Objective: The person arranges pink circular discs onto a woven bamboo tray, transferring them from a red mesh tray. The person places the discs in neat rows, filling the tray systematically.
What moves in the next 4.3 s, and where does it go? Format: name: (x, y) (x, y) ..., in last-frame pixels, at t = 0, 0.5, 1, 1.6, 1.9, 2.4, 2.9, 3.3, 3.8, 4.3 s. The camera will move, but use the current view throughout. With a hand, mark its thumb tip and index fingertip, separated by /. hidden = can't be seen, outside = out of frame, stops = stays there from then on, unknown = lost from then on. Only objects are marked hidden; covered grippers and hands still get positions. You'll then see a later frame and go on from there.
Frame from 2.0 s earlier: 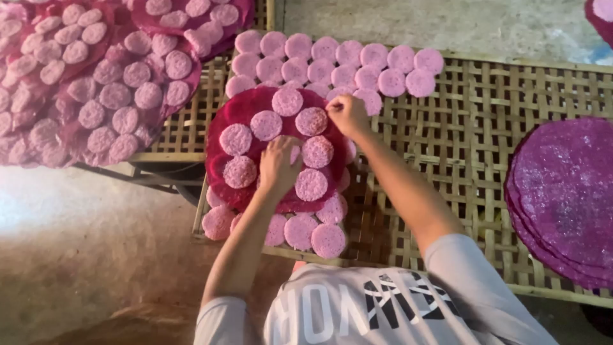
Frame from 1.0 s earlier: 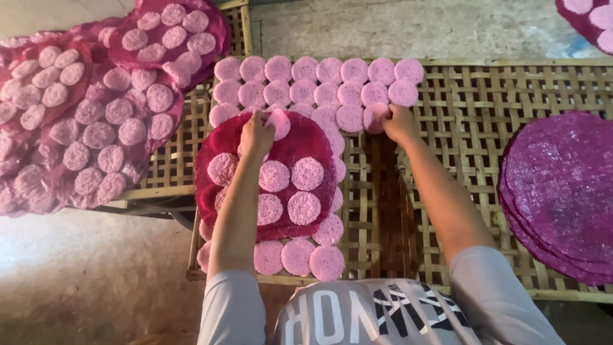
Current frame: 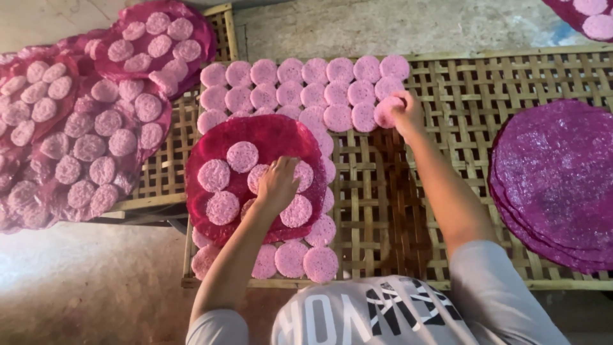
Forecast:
pink disc: (388, 112) (390, 119) (394, 113) (400, 103) stops
pink disc: (301, 176) (296, 181) (308, 171) (349, 132) (342, 131) (353, 129) stops
pink disc: (242, 156) (242, 156) (242, 156) (254, 143) (252, 142) (378, 134) (374, 132) (379, 129) stops
pink disc: (260, 178) (260, 178) (260, 178) (260, 178) (260, 178) (276, 165) (303, 160) (405, 139) (401, 127) (406, 123)
pink disc: (296, 211) (296, 211) (296, 211) (296, 211) (296, 211) (296, 211) (296, 211) (296, 211) (307, 200) (347, 168)
left hand: (299, 181)/(297, 160) (292, 180)/(286, 170) (308, 171)/(304, 161) (249, 147)/(236, 135) (249, 138)/(242, 134) (273, 165)/(260, 147) (306, 167)/(299, 156) (306, 193)/(298, 171) (300, 198)/(295, 189) (285, 165)/(277, 156)
right hand: (394, 109)/(395, 97) (398, 96)/(405, 89) (381, 108)/(384, 101) (354, 130)/(354, 118) (339, 130)/(345, 117) (381, 131)/(380, 120) (365, 137)/(367, 131) (408, 134)/(407, 121) (401, 124)/(406, 105) (360, 159)/(353, 152)

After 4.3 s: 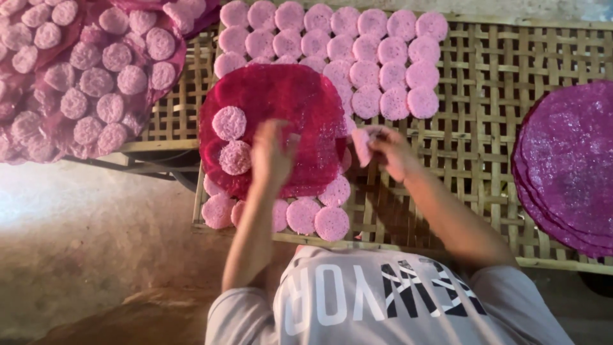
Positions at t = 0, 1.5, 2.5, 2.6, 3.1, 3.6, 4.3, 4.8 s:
red mesh tray: (273, 130) (273, 130) (273, 130) (273, 130) (273, 130) (273, 130) (318, 129) (472, 133)
pink disc: (361, 147) (368, 132) stops
pink disc: (229, 123) (399, 132) (393, 135) stops
pink disc: (275, 171) (275, 171) (425, 137) (425, 136) (420, 138) stops
pink disc: (236, 157) (246, 155) (246, 160) (245, 162) (244, 169) (362, 156) (380, 158) (358, 167)
left hand: (293, 138)/(286, 127) (267, 173)/(262, 161) (237, 160)/(222, 145) (238, 162)/(225, 153) (239, 173)/(230, 160) (359, 172)/(349, 149) (331, 155)/(330, 145) (367, 191)/(365, 172)
right hand: (372, 139)/(365, 131) (401, 136)/(410, 119) (420, 138)/(431, 124) (424, 134)/(437, 119) (423, 105)/(435, 100) (379, 147)/(361, 153) (376, 158)/(381, 137) (529, 155)/(534, 147)

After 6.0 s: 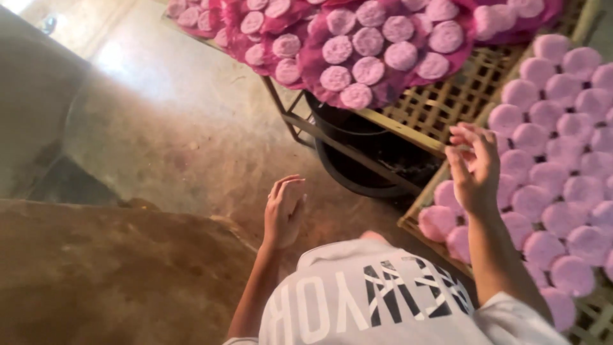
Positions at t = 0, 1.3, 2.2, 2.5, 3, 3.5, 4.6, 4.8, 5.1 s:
red mesh tray: hidden (374, 115) (355, 114) (354, 113) (390, 119) outside outside stops
pink disc: hidden (413, 127) (402, 115) (401, 112) (463, 115) outside outside outside outside
pink disc: hidden (386, 144) (378, 141) (378, 139) (422, 140) outside outside outside outside
pink disc: hidden (359, 159) (352, 158) (352, 156) (397, 169) outside outside stops
pink disc: hidden (382, 115) (369, 112) (366, 109) (412, 117) outside outside stops
pink disc: hidden (355, 130) (344, 132) (342, 130) (382, 138) (611, 201) outside stops
pink disc: hidden (327, 141) (316, 144) (314, 143) (346, 153) (555, 196) outside stops
pink disc: hidden (408, 96) (392, 89) (390, 87) (439, 95) outside outside stops
pink disc: hidden (337, 110) (322, 114) (319, 113) (356, 116) (581, 152) outside stops
pink disc: hidden (385, 79) (366, 76) (364, 74) (409, 78) outside outside stops
pink disc: hidden (355, 83) (337, 85) (333, 83) (381, 82) outside outside stops
left hand: (302, 197)/(301, 183) (320, 89)/(317, 73) (325, 63)/(326, 62) (320, 65)/(321, 61) (376, 55)/(376, 53) outside outside outside outside
right hand: (449, 148)/(453, 131) (400, 167)/(402, 147) (396, 158)/(414, 152) (397, 147)/(417, 146) (450, 144)/(458, 135) outside outside outside outside

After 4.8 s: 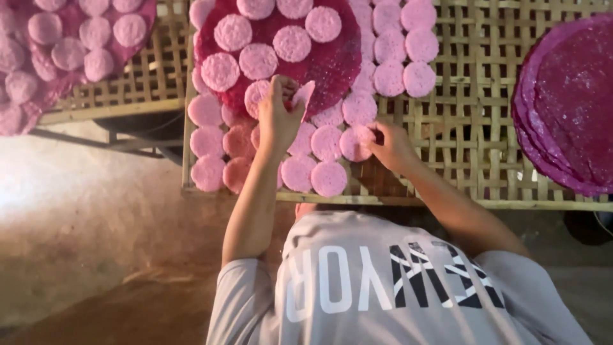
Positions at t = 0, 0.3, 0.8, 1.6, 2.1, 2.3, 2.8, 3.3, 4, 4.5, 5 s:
pink disc: (357, 143) (358, 142) (370, 153) stops
pink disc: (303, 99) (324, 120) (366, 182) (369, 188) stops
pink disc: (258, 99) (258, 99) (282, 98) (397, 119) stops
pink disc: (292, 44) (292, 44) (292, 44) (300, 52) (299, 59) (351, 70) (417, 120) (419, 126) (420, 119) stops
pink disc: (258, 60) (258, 60) (258, 60) (258, 60) (258, 60) (258, 60) (265, 72) (285, 74) (390, 151) stops
pink disc: (220, 72) (220, 72) (220, 72) (220, 72) (220, 72) (220, 72) (220, 72) (220, 72) (228, 84) (369, 150) (418, 151)
left hand: (301, 100)/(293, 88) (331, 120)/(324, 107) (279, 85)/(268, 61) (309, 77)/(296, 53) (294, 60)/(284, 38) (341, 84)/(341, 54) (255, 74)/(243, 53) (284, 80)/(275, 69) (229, 75)/(210, 61) (353, 151)/(344, 135) (311, 49)/(301, 25)
right hand: (364, 142)/(366, 128) (362, 137)/(365, 125) (371, 184)/(370, 166) (397, 122)/(396, 109) (388, 116)/(399, 94) (379, 98)/(370, 93) (420, 119)/(426, 104) (410, 123)/(422, 104) (389, 155)/(395, 139) (391, 151)/(369, 149) (414, 149)/(428, 130)

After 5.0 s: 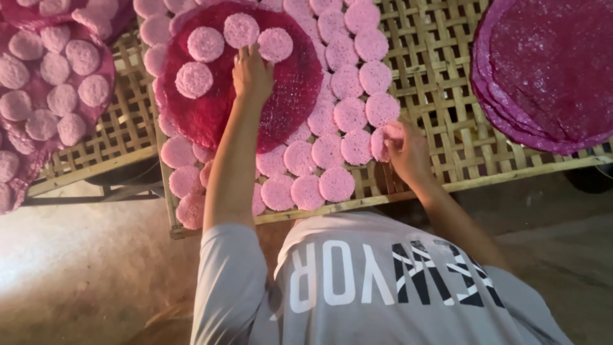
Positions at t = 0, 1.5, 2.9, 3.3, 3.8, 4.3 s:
red mesh tray: (239, 77) (239, 77) (268, 83) (345, 160) (345, 140) (345, 140)
pink disc: (275, 44) (368, 176) (369, 184) hidden hidden hidden
pink disc: (193, 80) (196, 79) (400, 184) hidden hidden hidden
pink disc: (241, 31) (241, 31) (263, 32) (337, 105) (353, 85) outside
pink disc: (205, 44) (205, 44) (236, 51) (304, 125) (301, 135) (303, 111)
left hand: (270, 65)/(256, 45) (190, 86)/(168, 72) (304, 121)/(304, 114) (327, 156)/(320, 141) (295, 144)/(281, 136) (294, 118)/(280, 112)
right hand: (387, 141)/(396, 119) (372, 171)/(381, 149) (416, 160)/(421, 141) (338, 119)/(335, 110) (359, 69)/(357, 72) outside

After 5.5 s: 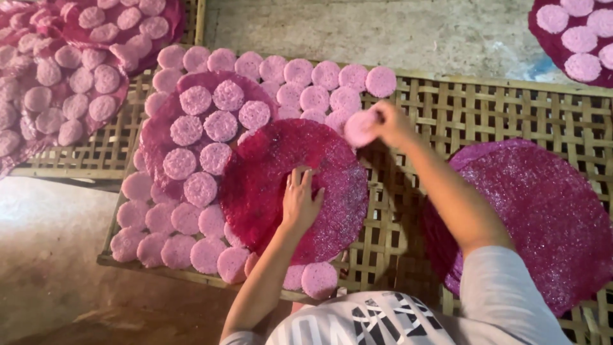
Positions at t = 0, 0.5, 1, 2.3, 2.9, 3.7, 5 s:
red mesh tray: (294, 191) (294, 191) (294, 183) (500, 225) stops
pink disc: (361, 128) (404, 85) (397, 86) stops
pink disc: hidden hidden hidden (257, 145) (353, 113) (360, 108) (360, 108)
pink disc: (254, 115) (254, 115) (254, 115) (254, 115) (241, 128) (333, 130) (390, 108)
pink disc: (228, 96) (228, 96) (228, 96) (228, 96) (228, 96) (228, 96) (351, 135)
left hand: (321, 191)/(314, 172) (335, 209)/(329, 192) (341, 217)/(339, 198) (262, 142)/(256, 134) (249, 124)/(240, 110) (289, 124)/(285, 110) (222, 133)/(208, 112)
right hand: (367, 130)/(371, 116) (411, 82)/(415, 76) (339, 141)/(345, 131) (477, 191)/(482, 176) (360, 115)/(361, 105) (354, 133)/(349, 126) (367, 129)/(367, 117)

